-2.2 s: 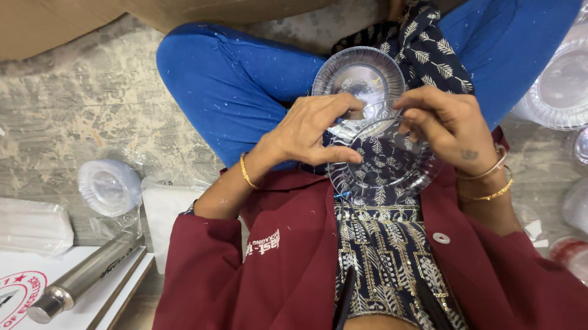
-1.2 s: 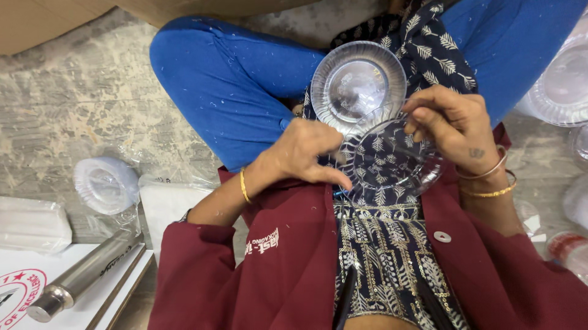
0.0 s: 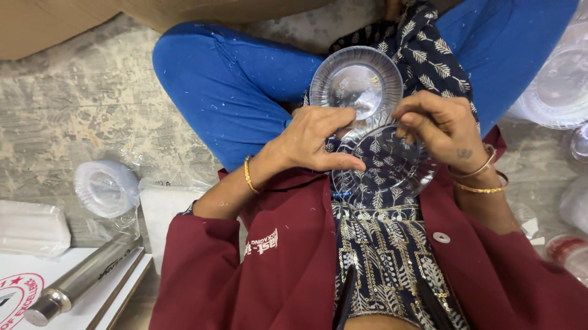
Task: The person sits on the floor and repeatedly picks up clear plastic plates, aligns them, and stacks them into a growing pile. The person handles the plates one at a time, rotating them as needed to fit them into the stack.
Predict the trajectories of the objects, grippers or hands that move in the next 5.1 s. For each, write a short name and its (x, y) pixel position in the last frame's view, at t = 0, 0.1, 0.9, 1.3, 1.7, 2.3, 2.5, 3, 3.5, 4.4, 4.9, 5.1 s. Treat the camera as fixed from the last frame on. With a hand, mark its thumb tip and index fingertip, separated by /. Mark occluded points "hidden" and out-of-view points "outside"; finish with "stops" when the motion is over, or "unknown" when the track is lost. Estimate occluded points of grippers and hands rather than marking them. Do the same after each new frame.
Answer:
clear plastic plate: (383, 163) (381, 166) (385, 165) (393, 161) (388, 163) (390, 158) (389, 160) (389, 158) (389, 158) (393, 154) (485, 88) outside
small blue-handled knife: hidden hidden hidden (349, 155) (351, 133) (349, 138) (349, 143) (347, 137) hidden hidden (318, 160) (322, 156)
left hand: (360, 170)/(341, 129) (358, 171)/(337, 138) (362, 171)/(339, 141) (363, 185)/(340, 156) (357, 189)/(336, 141) (363, 188)/(339, 142) (362, 186)/(340, 150) (363, 182)/(338, 141) (367, 183)/(341, 159) (367, 187)/(338, 168) (342, 168)/(323, 161) (341, 162)/(324, 158)
right hand: (405, 114)/(398, 115) (401, 120)/(394, 120) (407, 119)/(399, 118) (417, 114)/(410, 113) (413, 115)/(405, 114) (415, 113)/(407, 112) (413, 115)/(407, 115) (415, 113)/(408, 112) (416, 116)/(411, 115) (415, 113)/(411, 113) (568, 75)/(565, 76) outside

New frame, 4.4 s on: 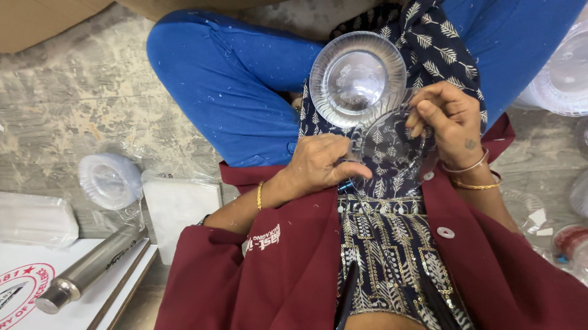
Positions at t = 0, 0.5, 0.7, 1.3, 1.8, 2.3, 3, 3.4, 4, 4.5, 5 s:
clear plastic plate: (397, 145) (497, 73) outside (580, 65) (576, 59) stops
stack of clear plastic plates: (357, 79) (357, 79) (357, 79) (357, 79) (357, 79) (347, 86) (356, 149) (330, 115) (325, 93) (326, 90) (329, 58)
small blue-handled knife: hidden (320, 152) (323, 147) (317, 149) (323, 157) (297, 177) (253, 211) (224, 185) (264, 113) (259, 78) (258, 54)
left hand: (370, 179)/(340, 159) (345, 159)/(325, 153) (343, 154)/(326, 150) (337, 152)/(324, 149) (344, 162)/(331, 154) (313, 181)/(308, 171) (266, 220)/(275, 196) (234, 183)/(248, 177) (286, 98)/(278, 113) (283, 60)/(274, 79) (287, 29)/(280, 51)
right hand: (421, 101)/(417, 101) (586, 58)/(583, 59) outside outside (579, 70)/outside (353, 76)/(370, 25) (401, 99)/(420, 69) (365, 69)/(383, 34) (343, 64)/(343, 41) (338, 74)/(342, 44) (334, 38)/(328, 9)

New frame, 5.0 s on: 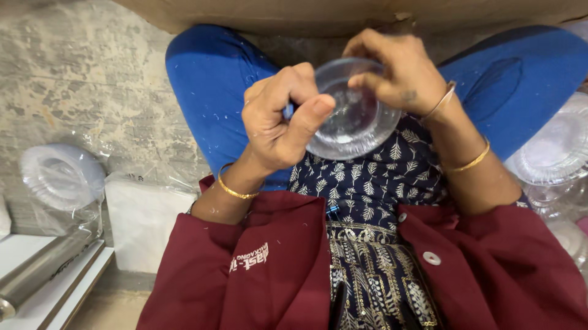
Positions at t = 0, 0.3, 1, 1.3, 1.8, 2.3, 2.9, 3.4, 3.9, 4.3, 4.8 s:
clear plastic plate: hidden hidden (334, 123) (334, 123) (335, 120) (361, 87) (358, 109) (367, 103) (369, 86) (370, 85) (408, 52)
stack of clear plastic plates: (347, 108) (341, 126) (335, 125) (334, 127) (336, 125) (340, 122) stops
small blue-handled knife: (288, 110) (310, 85) (277, 91) (330, 36) (321, 49) (314, 60) (324, 66) (325, 63) (308, 58) (300, 59) (323, 99)
left hand: (326, 95)/(311, 109) (352, 70)/(332, 84) (311, 74)/(294, 90) (357, 40)/(347, 40) (329, 28)/(329, 37) (335, 63)/(337, 36) (330, 67)/(334, 54) (337, 67)/(340, 53) (334, 60)/(331, 48) (326, 55)/(323, 43) (359, 84)/(355, 55)
right hand: (351, 82)/(351, 54) (341, 97)/(335, 83) (338, 98)/(333, 75) (341, 97)/(332, 79) (341, 100)/(333, 83) (397, 53)/(392, 52) (386, 70)/(377, 63) (397, 58)/(387, 59) (420, 38)/(406, 47) (418, 42)/(407, 57) (488, 15)/(481, 24)

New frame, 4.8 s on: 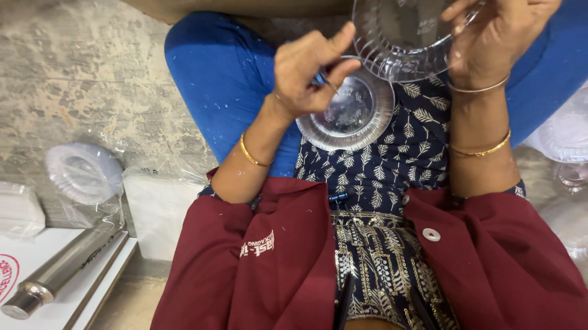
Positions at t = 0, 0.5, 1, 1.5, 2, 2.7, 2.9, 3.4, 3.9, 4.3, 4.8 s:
clear plastic plate: (415, 23) (418, 6) outside outside stops
clear plastic plate: hidden hidden hidden (341, 105) (341, 105) (340, 100) (353, 91) (370, 58) (374, 52) (381, 33) (390, 24)
small blue-handled knife: (322, 79) (304, 71) (273, 64) (272, 53) (280, 35) (265, 38) (281, 39) (286, 49) (285, 43) (290, 46) (292, 53)
left hand: (359, 61)/(351, 28) (340, 54)/(332, 32) (298, 39)/(295, 32) (298, 26)/(294, 21) (305, 12)/(302, 7) (294, 14)/(292, 11) (308, 41)/(308, 13) (322, 47)/outside (320, 37)/outside (324, 35)/outside (326, 31)/outside
right hand: outside outside outside (538, 78)/(573, 59) (369, 82)/(368, 55) (359, 84)/(356, 61) (377, 50)/(387, 25) (403, 15)/outside (416, 20)/outside outside outside

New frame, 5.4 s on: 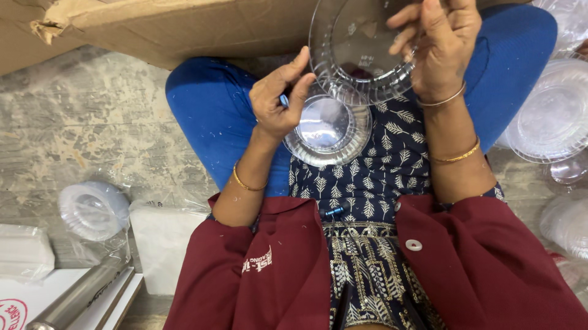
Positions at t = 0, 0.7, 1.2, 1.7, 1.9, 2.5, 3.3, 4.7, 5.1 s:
clear plastic plate: (367, 44) (368, 35) (361, 50) (361, 49) (359, 54) (364, 51) (363, 53) (366, 62) (367, 57)
small blue-handled knife: (284, 100) (291, 98) (290, 74) (288, 76) (287, 77) hidden hidden (292, 73) hidden
left hand: (311, 73)/(302, 52) (321, 85)/(307, 59) (339, 113)/(297, 64) (342, 109)/(302, 90) (339, 114)/(294, 74) (340, 111)/(308, 90) (340, 117)/(305, 86) (338, 123)/(302, 72) (344, 121)/(310, 91)
right hand: outside outside (420, 6)/(415, 10) (418, 6)/(416, 11) (415, 9)/(414, 16) (419, 7)/(418, 13) (415, 11)/(415, 17) stops

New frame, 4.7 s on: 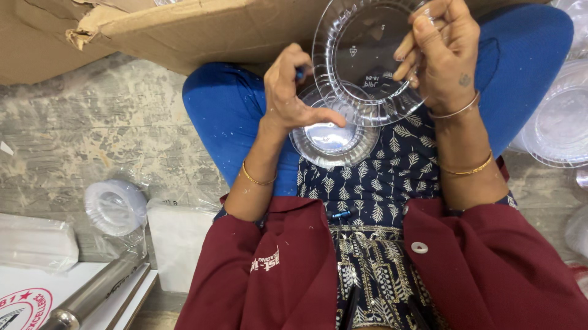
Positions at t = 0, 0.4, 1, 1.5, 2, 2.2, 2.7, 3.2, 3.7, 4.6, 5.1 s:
left hand: (346, 123)/(310, 74) (352, 122)/(318, 92) (352, 120)/(320, 89) (352, 129)/(317, 89) (350, 127)/(311, 65) (349, 125)/(312, 84) (347, 126)/(306, 63) (352, 127)/(320, 92) (338, 126)/(310, 71) (343, 123)/(311, 70) (346, 121)/(314, 87)
right hand: (421, 17)/(421, 20) (423, 13)/(423, 20) (426, 12)/(427, 17) (419, 17)/(419, 24) (418, 19)/(417, 26) (419, 19)/(420, 24) (415, 20)/(417, 26) (415, 20)/(416, 25) (408, 25)/(408, 31) (415, 20)/(415, 27) (419, 17)/(419, 25)

